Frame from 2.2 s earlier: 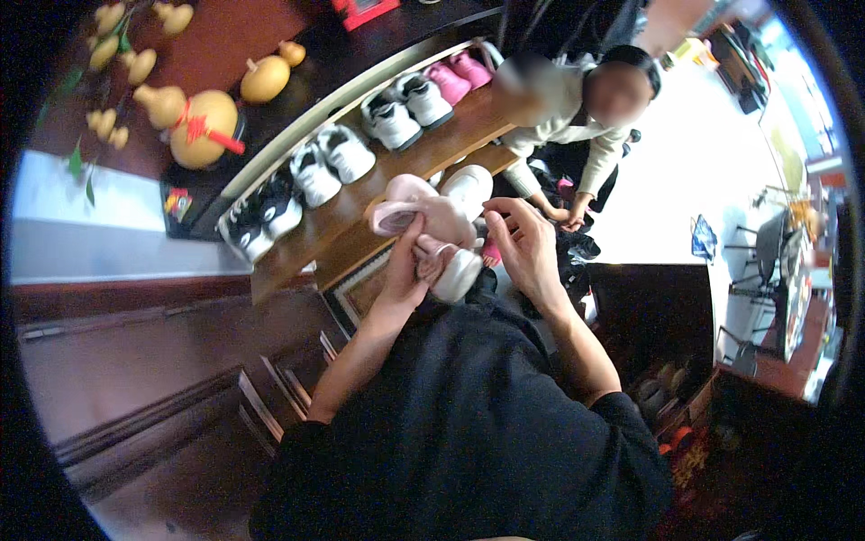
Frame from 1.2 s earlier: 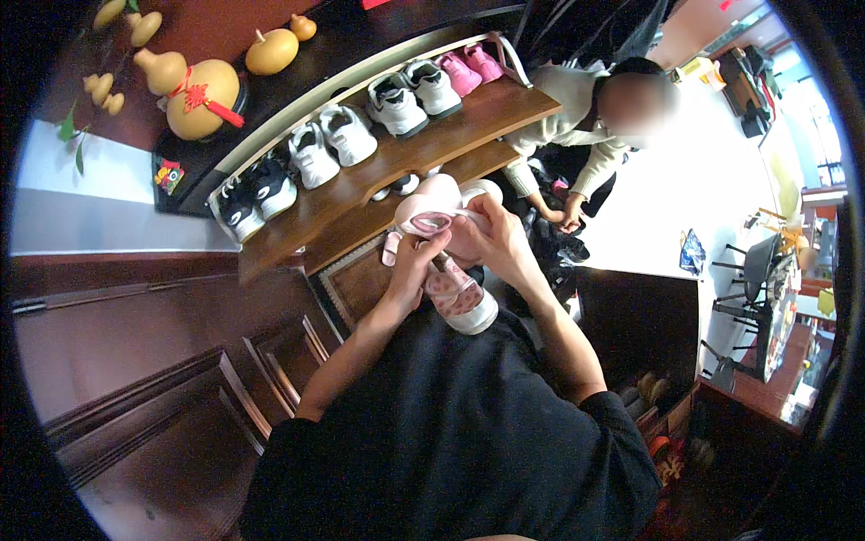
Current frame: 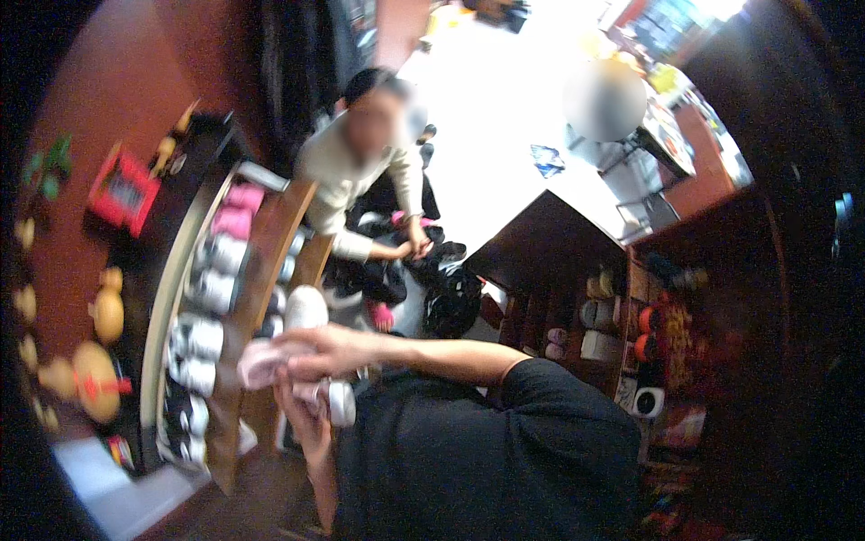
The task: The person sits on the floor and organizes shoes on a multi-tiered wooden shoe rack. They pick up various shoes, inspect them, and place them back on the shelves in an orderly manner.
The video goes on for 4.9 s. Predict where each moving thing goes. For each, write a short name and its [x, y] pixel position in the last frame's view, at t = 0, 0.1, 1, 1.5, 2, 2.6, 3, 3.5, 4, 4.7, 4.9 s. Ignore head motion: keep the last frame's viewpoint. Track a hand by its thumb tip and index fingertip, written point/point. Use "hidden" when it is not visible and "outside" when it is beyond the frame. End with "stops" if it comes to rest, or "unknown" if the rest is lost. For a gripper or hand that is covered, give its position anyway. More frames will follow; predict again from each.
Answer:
pair of pale pink slip-on shoes: [274, 361] [274, 358] [273, 369] [289, 376] [304, 376] [265, 384] [303, 380] [326, 370] [322, 370] [254, 348] [269, 340]
pink patterned child's sandal: [327, 399] [319, 392] [298, 422] [320, 430] [347, 427] [302, 441] [334, 433] [332, 428] [320, 424] [310, 387] [322, 379]
white lace-up sneaker: [304, 312] [298, 306] [294, 318] [295, 317] [282, 308] [276, 317] [296, 311] [279, 330] [262, 343] [266, 302] [278, 299]
left hand: [278, 376]/[288, 358] [268, 365]/[285, 344] [257, 380]/[272, 364] [269, 385]/[288, 362] [278, 388]/[295, 355] [253, 391]/[258, 372] [317, 386]/[320, 377] [324, 375]/[311, 351] [313, 366]/[300, 347] [248, 351]/[260, 330] [264, 349]/[270, 334]
right hand: [295, 367]/[279, 342] [290, 347]/[280, 334] [312, 339]/[301, 320] [316, 359]/[295, 337] [306, 355]/[303, 337] [309, 361]/[298, 349] [307, 350]/[296, 347] [291, 332]/[285, 320] [278, 328]/[263, 316] [331, 384]/[287, 360] [338, 379]/[293, 372]

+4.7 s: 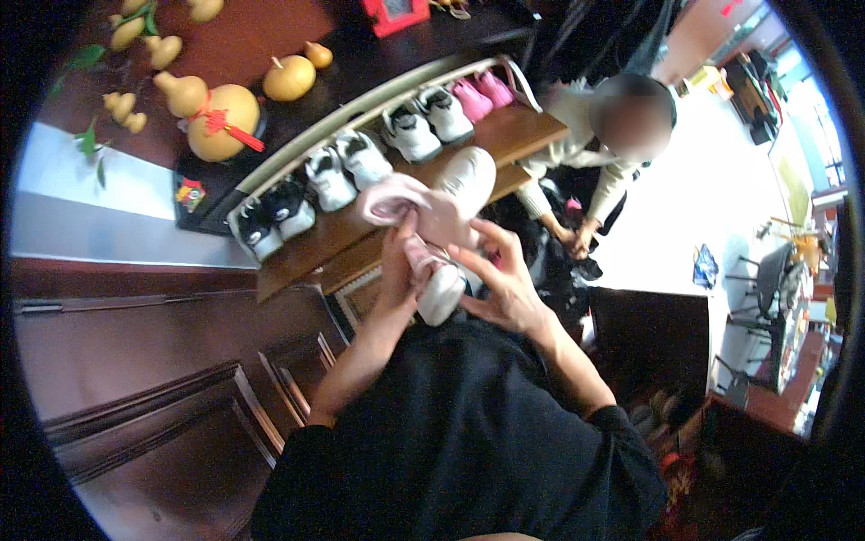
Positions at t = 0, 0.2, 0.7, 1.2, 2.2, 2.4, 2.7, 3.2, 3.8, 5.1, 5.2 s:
pair of pale pink slip-on shoes: [416, 210] [437, 215] [439, 230] [451, 234] [459, 224] [487, 246] [532, 238] [520, 256] [520, 240] [491, 211] [480, 211]
pink patterned child's sandal: [435, 280] [458, 284] [517, 250] [500, 237] [471, 268] [519, 260] [561, 249] [547, 260] [549, 248] [481, 253] [469, 252]
white lace-up sneaker: [462, 184] [476, 190] [476, 204] [453, 222] [413, 256] [449, 249] [442, 248] [458, 243] [459, 235] [445, 236] [436, 244]
left hand: [411, 208]/[433, 200] [427, 218]/[439, 210] [436, 235]/[435, 217] [451, 239]/[448, 222] [437, 247]/[450, 235] [437, 252]/[438, 234] [417, 252]/[401, 240] [421, 256]/[428, 246] [420, 255]/[428, 250] [455, 256]/[447, 242] [464, 255]/[453, 239]
right hand: [461, 294]/[454, 246] [471, 295]/[451, 261] [507, 276]/[518, 217] [484, 269]/[510, 218] [478, 266]/[476, 218] [525, 249]/[507, 219] [570, 236]/[543, 223] [504, 260]/[515, 222] [543, 231]/[516, 227] [487, 255]/[511, 210] [472, 259]/[508, 208]

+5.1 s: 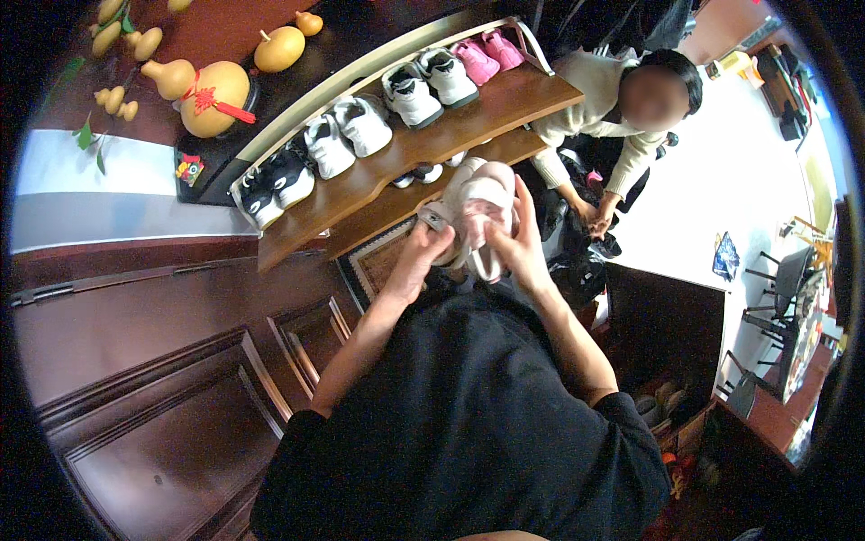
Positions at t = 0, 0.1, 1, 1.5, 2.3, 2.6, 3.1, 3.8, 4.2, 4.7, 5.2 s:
pair of pale pink slip-on shoes: [492, 180] [479, 180] [479, 217] [506, 222] [425, 214] [404, 218] hidden hidden [391, 192] stops
pink patterned child's sandal: [481, 225] [468, 223] [436, 254] [431, 256] [373, 296] [362, 299] [342, 316] [346, 307] [349, 268] [427, 235] [459, 243]
white lace-up sneaker: [443, 206] [434, 214] [416, 235] [439, 211] [392, 299] [365, 277] [358, 308] [362, 303] [367, 282] [369, 240] [338, 232]
left hand: [451, 227]/[446, 211] [461, 227]/[453, 209] [424, 240]/[429, 233] [423, 246]/[424, 237] [365, 298]/[372, 292] [352, 300]/[360, 289] [333, 317]/[341, 313] [335, 307]/[345, 304] [344, 273]/[347, 269] [361, 251]/[363, 237] [332, 229]/[334, 228]
right hand: [486, 226]/[515, 178] [469, 231]/[511, 176] [483, 225]/[490, 195] [504, 231]/[507, 206] [429, 223]/[435, 212] [408, 209]/[410, 210] [390, 197]/[397, 201] [397, 203]/[408, 189] [381, 262]/[384, 256] [429, 250]/[438, 233] [457, 256]/[470, 243]

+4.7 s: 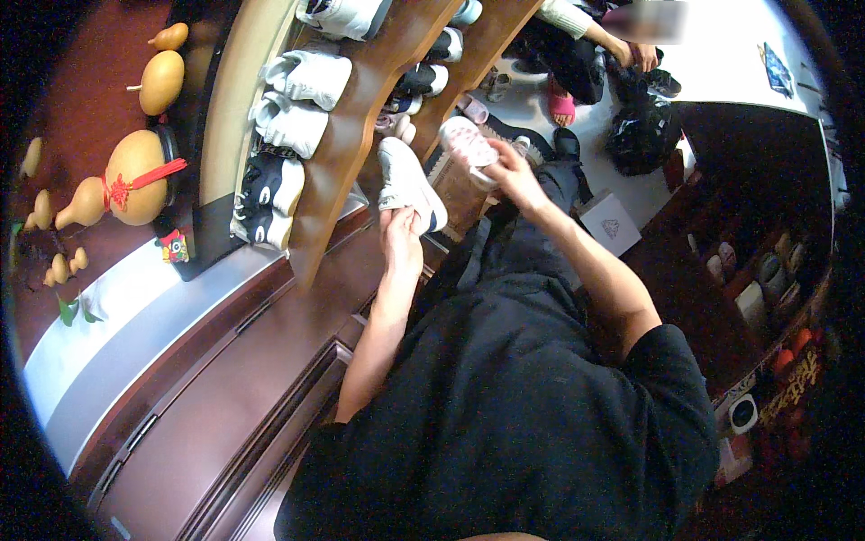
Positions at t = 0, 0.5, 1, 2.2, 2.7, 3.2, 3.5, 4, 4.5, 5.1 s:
pink patterned child's sandal: [470, 150] [509, 143] [620, 146] [513, 148] [549, 185] [545, 183] [556, 197] [540, 188] [524, 180] [539, 168]
white lace-up sneaker: [411, 187] [374, 196] [514, 169] [602, 159] stops
white and navy sneaker: [403, 103] [403, 103] [403, 103] [403, 103] [393, 102] [405, 115] [494, 131] [649, 152] stops
wooden tilt-out shoe drawer: [439, 101] [439, 101] [439, 101] [439, 101] [439, 101] [439, 101] [439, 101] [439, 101] [439, 101] [421, 68]
left hand: [405, 205]/[401, 189] [365, 197]/[368, 194] [506, 188]/[505, 167] [416, 152]/[394, 131] [400, 109]/[381, 102] [396, 148]/[384, 137] [479, 172]/[464, 155] [570, 218]/[582, 195] [391, 140]/[365, 113] [386, 108]/[364, 100]
right hand: [481, 166]/[482, 141] [517, 158]/[524, 135] [622, 158]/[631, 146] [524, 168]/[530, 139] [556, 208]/[569, 178] [551, 205]/[562, 175] [558, 220]/[569, 195] [527, 236]/[533, 212] [536, 198]/[544, 174] [549, 190]/[554, 163]

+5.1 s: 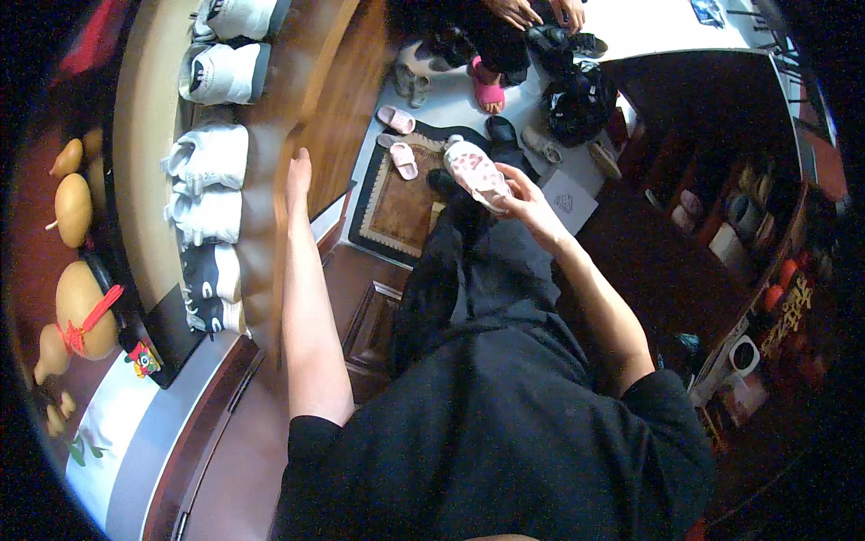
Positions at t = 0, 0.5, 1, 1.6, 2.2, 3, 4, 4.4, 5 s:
pink patterned child's sandal: [477, 174] [472, 180] [473, 163] [476, 191] [486, 139] [502, 161] [464, 112] stops
wooden tilt-out shoe drawer: [331, 101] [358, 82] [368, 108] [365, 110] [365, 110] [365, 110] [365, 110] [365, 110] [356, 123]
black sneaker with white sole: [332, 113] [332, 113] [332, 113] [314, 179] [322, 155] [335, 121] [335, 121] [331, 116] [314, 115]
left hand: [307, 150]/[283, 147] [357, 161]/[318, 145] [371, 179]/[353, 162] [309, 176]/[295, 170] [371, 158]/[343, 146] [349, 222]/[359, 222] [330, 211]/[318, 207] [348, 143]/[310, 126] [357, 198]/[335, 170]
right hand: [493, 199]/[491, 166] [483, 198]/[485, 167] [486, 187]/[488, 154] [484, 208]/[487, 176] [492, 171]/[491, 133] [501, 170]/[510, 163] [525, 200]/[527, 196] [509, 189]/[511, 184] [515, 196]/[516, 191]

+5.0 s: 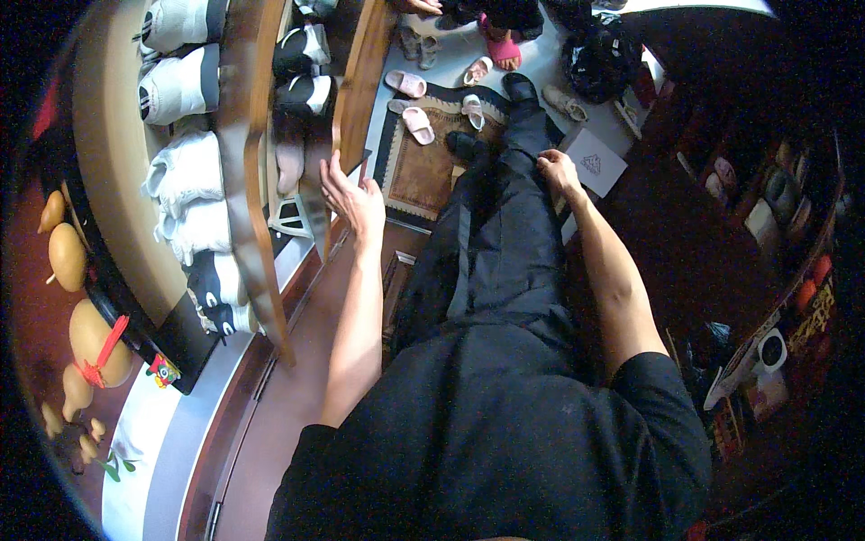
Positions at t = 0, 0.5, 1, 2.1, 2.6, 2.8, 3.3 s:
wooden tilt-out shoe drawer: [345, 101] [309, 79] stops
left hand: [364, 175]/[335, 150] [377, 188]/[356, 158] [398, 190]/[386, 169] [470, 200]/[457, 187] [470, 188]/[455, 174] [439, 160]/[420, 146] [402, 131]/[385, 115]
right hand: [538, 159]/[540, 153] [535, 159]/[536, 152] [550, 170]/[551, 165] [617, 153]/[615, 150] [567, 140]/[563, 135] [524, 117]/[521, 113] [479, 86]/[475, 79]

